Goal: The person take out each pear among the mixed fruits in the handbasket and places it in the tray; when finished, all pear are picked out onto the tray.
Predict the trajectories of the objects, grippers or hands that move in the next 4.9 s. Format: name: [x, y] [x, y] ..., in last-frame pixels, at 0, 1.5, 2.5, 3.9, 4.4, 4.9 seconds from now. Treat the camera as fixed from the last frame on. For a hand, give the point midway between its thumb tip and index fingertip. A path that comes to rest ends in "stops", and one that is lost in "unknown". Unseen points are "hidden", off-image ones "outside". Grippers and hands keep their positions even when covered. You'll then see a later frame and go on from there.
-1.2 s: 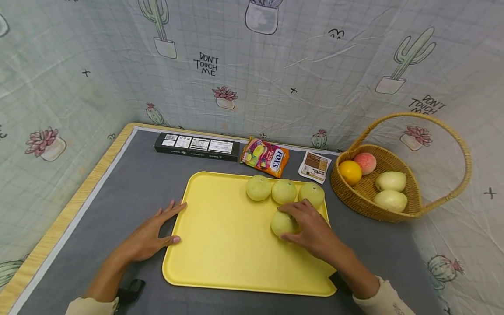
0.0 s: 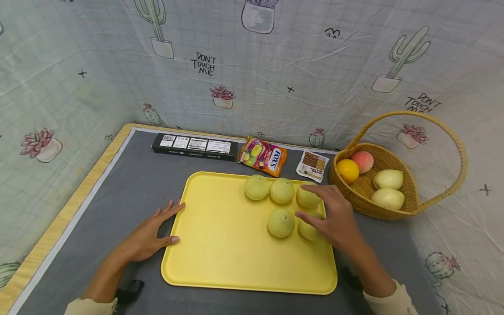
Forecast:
pale green pear: [387, 199] [388, 197] [371, 192] [369, 174] [348, 168] [314, 176]
right hand: [298, 202] [380, 184] [373, 183] [370, 169] [350, 166] [314, 177]

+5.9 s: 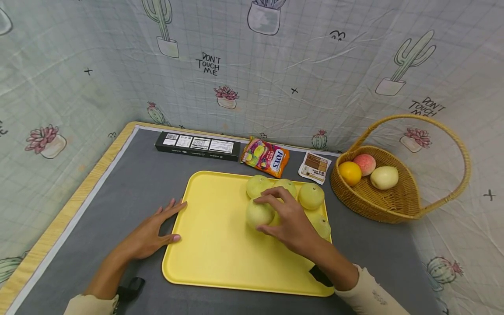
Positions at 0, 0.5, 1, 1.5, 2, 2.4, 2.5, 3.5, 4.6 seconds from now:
pale green pear: [261, 214] [255, 221] stops
right hand: [253, 217] [248, 224] [246, 224] [249, 222] [273, 202] [305, 184] [313, 181] [373, 161] [389, 166]

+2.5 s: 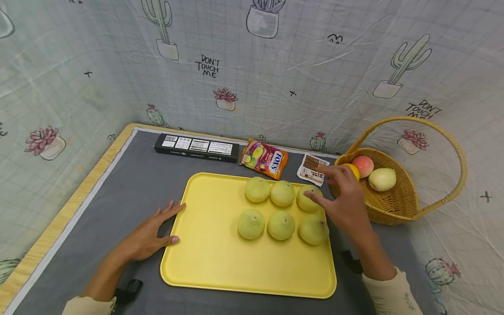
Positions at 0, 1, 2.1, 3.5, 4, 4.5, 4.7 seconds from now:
pale green pear: [383, 179] [383, 179] [382, 178] [384, 171] [370, 165] [339, 162] [324, 165]
right hand: [311, 182] [371, 163] [387, 167] [384, 164] [367, 159] [337, 161] [321, 164]

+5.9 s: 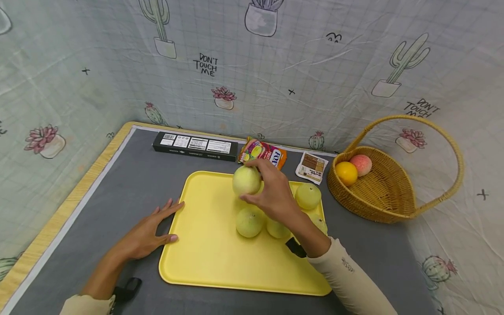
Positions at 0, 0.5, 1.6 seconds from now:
pale green pear: [247, 180] [229, 188] [224, 193]
right hand: [241, 181] [223, 189] [220, 188]

